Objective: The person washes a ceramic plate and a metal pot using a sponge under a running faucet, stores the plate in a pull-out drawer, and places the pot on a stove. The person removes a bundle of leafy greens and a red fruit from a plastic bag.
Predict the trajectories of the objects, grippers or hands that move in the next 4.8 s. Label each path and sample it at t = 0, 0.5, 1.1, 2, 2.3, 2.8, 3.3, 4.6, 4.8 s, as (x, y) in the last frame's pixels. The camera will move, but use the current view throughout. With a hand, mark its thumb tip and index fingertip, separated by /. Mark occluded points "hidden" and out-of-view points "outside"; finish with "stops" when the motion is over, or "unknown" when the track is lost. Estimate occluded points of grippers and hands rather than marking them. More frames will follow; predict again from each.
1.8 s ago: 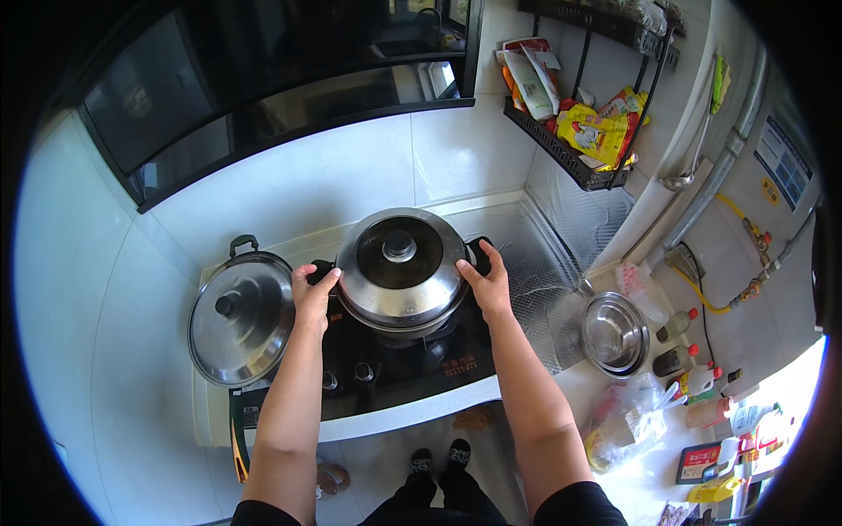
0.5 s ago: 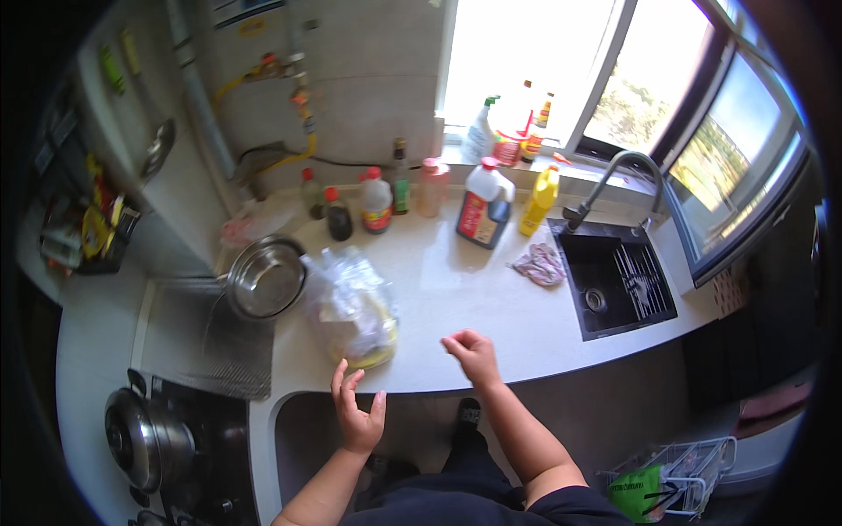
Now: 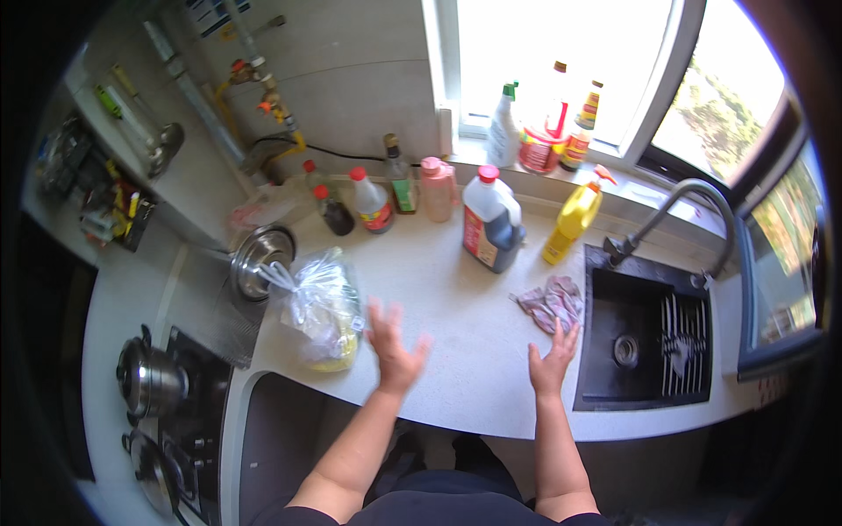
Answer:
large clear plastic carrier bag: (324, 310) (337, 309) (377, 335) (388, 327) (389, 326) (385, 326) (385, 325) (370, 325) (385, 326)
left hand: (427, 341)/(391, 306) (336, 303)/(332, 304) (370, 324)/(366, 323) (382, 324)/(376, 321) (385, 323)/(377, 318) (388, 318)/(383, 312) (340, 298)/(348, 307) (364, 323)/(369, 316) (367, 342)/(370, 339)
right hand: (532, 348)/(558, 320) (406, 329)/(407, 310) (403, 321)/(405, 319) (391, 320)/(394, 315) (395, 319)/(399, 314) (407, 325)/(408, 324) (435, 310)/(428, 319) (396, 334)/(384, 327) (417, 331)/(414, 330)

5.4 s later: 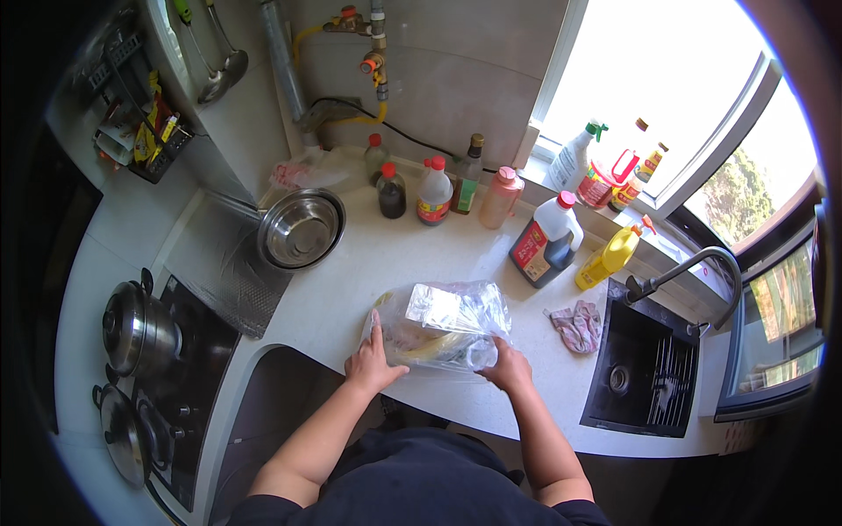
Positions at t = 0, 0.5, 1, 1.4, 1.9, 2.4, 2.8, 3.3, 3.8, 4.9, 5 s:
large clear plastic carrier bag: (438, 329) (438, 310) (434, 312) (406, 271) (405, 276) (403, 270) (403, 270) (403, 270) (403, 270) (400, 299) (402, 310)
thin clear produce bag: hidden hidden hidden hidden hidden hidden hidden (391, 255) (391, 255) (415, 273) (411, 276)
silver foil packet: (434, 306) (434, 306) (434, 306) (434, 306) (434, 306) (392, 249) (390, 248) (511, 326) (490, 297) stops
wrapped pale yellow vegetable: (432, 348) (432, 348) (432, 348) (432, 348) (432, 348) (432, 348) (432, 348) (432, 348) (418, 287) (418, 328) (431, 343)
left hand: (404, 364)/(371, 312) (399, 324)/(381, 260) (385, 331)/(370, 274) (350, 299)/(352, 251) (360, 330)/(372, 313) (379, 271)/(367, 244) (390, 281)/(385, 243) (464, 322)/(464, 301) (426, 289)/(417, 273) (395, 340)/(397, 324) (405, 352)/(409, 338)
right hand: (475, 368)/(496, 339) (503, 301)/(512, 262) (489, 325)/(495, 291) (462, 294)/(464, 259) (460, 334)/(447, 311) (401, 279)/(421, 238) (396, 279)/(410, 230) (510, 353)/(530, 316) (440, 286)/(441, 270) (462, 271)/(464, 269) (459, 277)/(460, 274)

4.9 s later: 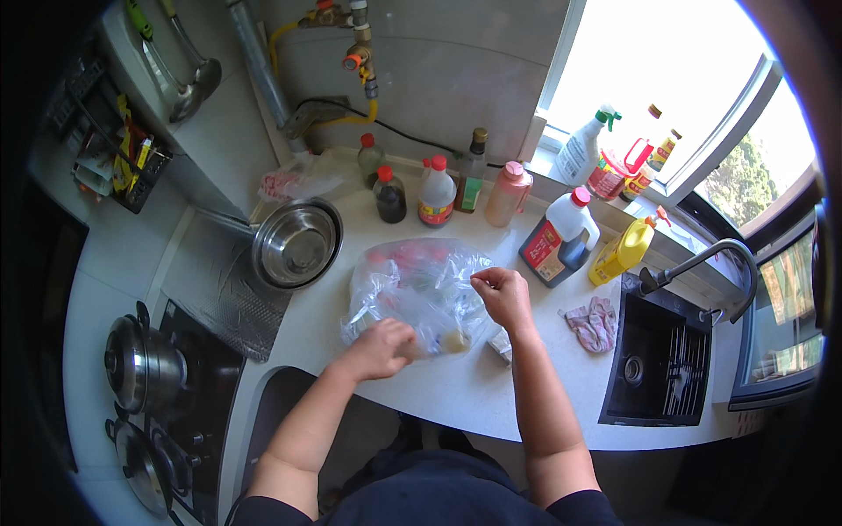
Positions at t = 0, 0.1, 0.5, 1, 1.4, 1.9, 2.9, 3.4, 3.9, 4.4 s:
large clear plastic carrier bag: (410, 316) (413, 325) (420, 332) stops
wrapped pale yellow vegetable: (432, 345) (446, 358) (431, 357) (431, 357) hidden hidden hidden hidden hidden hidden
left hand: (408, 358)/(409, 342) (419, 368)/(423, 353) (445, 293)/(437, 281) (413, 289)/(406, 285) (410, 278)/(408, 276) (420, 287)/(418, 282) (394, 278)/(397, 284) (411, 291)/(404, 272) (314, 288)/(313, 288) (398, 315)/(404, 312)
right hand: (475, 281)/(477, 278) (472, 288)/(472, 284) (462, 287)/(461, 282) (429, 290)/(431, 280) (423, 279)/(426, 275) (431, 286)/(435, 281) (434, 299)/(434, 295) (433, 297)/(436, 272) (509, 271)/(515, 261) (444, 322)/(443, 309)

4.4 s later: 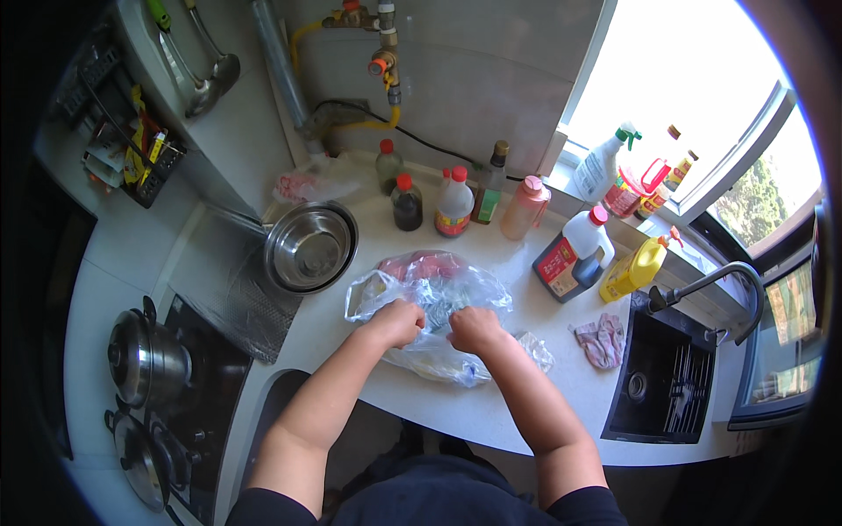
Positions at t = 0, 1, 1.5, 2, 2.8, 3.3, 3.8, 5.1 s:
red tomato: hidden hidden hidden (431, 281) (435, 281) (547, 313) (535, 326) (538, 330)
left hand: (410, 325)/(416, 322) (421, 375)/(422, 338) (409, 350)/(412, 318) (409, 306)/(405, 281) (434, 295)/(424, 264) (499, 382)/(495, 348) (550, 359)/(538, 326) (390, 297)/(369, 266)
right hand: (456, 334)/(455, 321) (435, 269)/(443, 253) (401, 301)/(407, 291) (453, 268)/(456, 262) (440, 281)/(438, 269) (537, 321)/(555, 303) (531, 328)/(542, 314) (459, 291)/(484, 265)

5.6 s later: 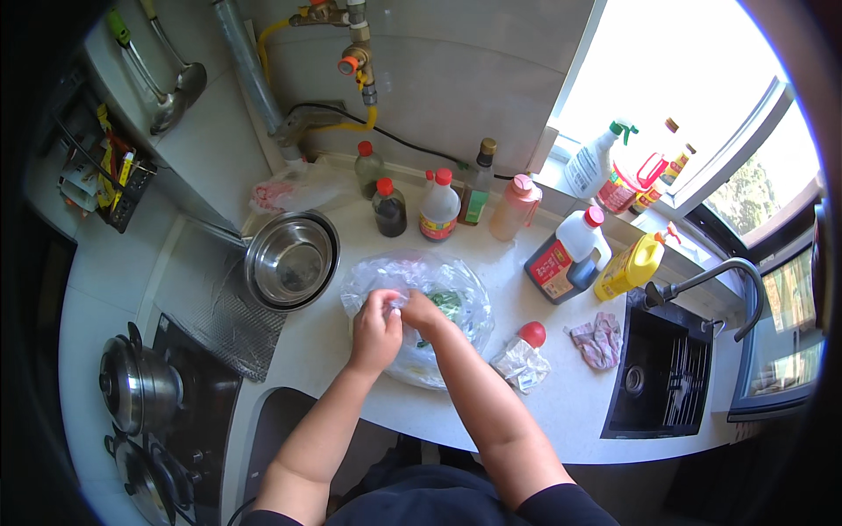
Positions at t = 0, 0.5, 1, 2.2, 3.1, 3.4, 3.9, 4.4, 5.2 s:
thin clear produce bag: (420, 305) (427, 308) (424, 311) (418, 318) (419, 320) (430, 338) (430, 341) (430, 344) (418, 319)
left hand: (393, 308)/(391, 290) (411, 283)/(396, 265) (418, 337)/(423, 312) (418, 350)/(413, 349) (358, 313)/(361, 313) (358, 342)/(346, 338) (431, 346)/(424, 335) (411, 371)/(415, 338) (439, 359)/(436, 345)
right hand: (391, 300)/(388, 299) (479, 323)/(476, 318) (458, 352)/(461, 347) (466, 350)/(467, 326) (469, 349)/(474, 342) (463, 387)/(464, 381) (444, 402)/(481, 382) (481, 363)/(495, 347) (435, 361)/(456, 341)

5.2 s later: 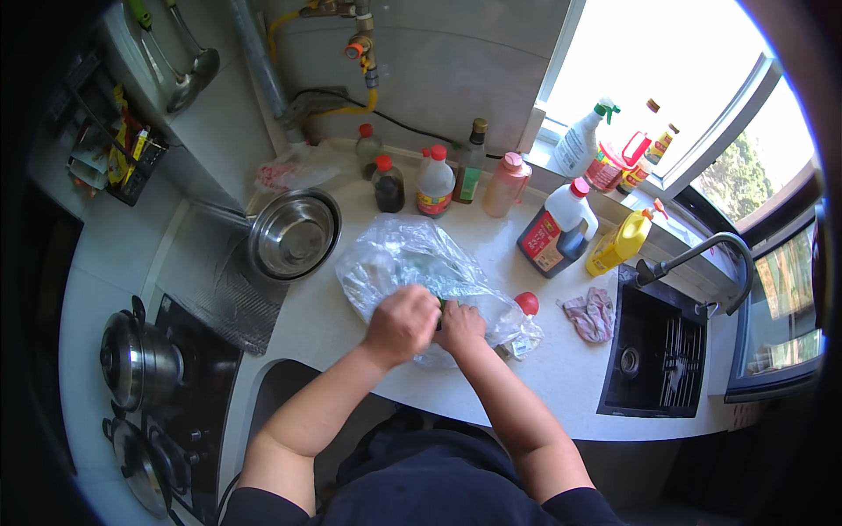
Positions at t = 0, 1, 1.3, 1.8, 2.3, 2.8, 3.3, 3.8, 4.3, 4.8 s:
thin clear produce bag: (416, 277) (439, 291) (435, 293) (439, 296) (446, 303) (460, 305) (439, 311) stops
bundle of leafy greens with blue band: (429, 283) (446, 286) (445, 286) (440, 285) (432, 298) (423, 333) (404, 284) (446, 290) (456, 298) (434, 296)
left hand: (436, 318)/(432, 303) (438, 359)/(427, 345) (406, 389)/(400, 370) (437, 343)/(434, 330) (427, 302)/(437, 308) (391, 330)/(407, 334) (359, 296)/(409, 305) (408, 303)/(445, 309) (414, 307)/(447, 314) (399, 307)/(439, 313)
right hand: (432, 331)/(452, 312) (469, 280)/(462, 288) (463, 278)/(458, 290) (452, 283)/(455, 289) (433, 334)/(455, 293) (488, 257)/(482, 273) (466, 280)/(460, 283) (474, 314)/(470, 313) (462, 331)/(457, 331) (457, 333)/(450, 328)

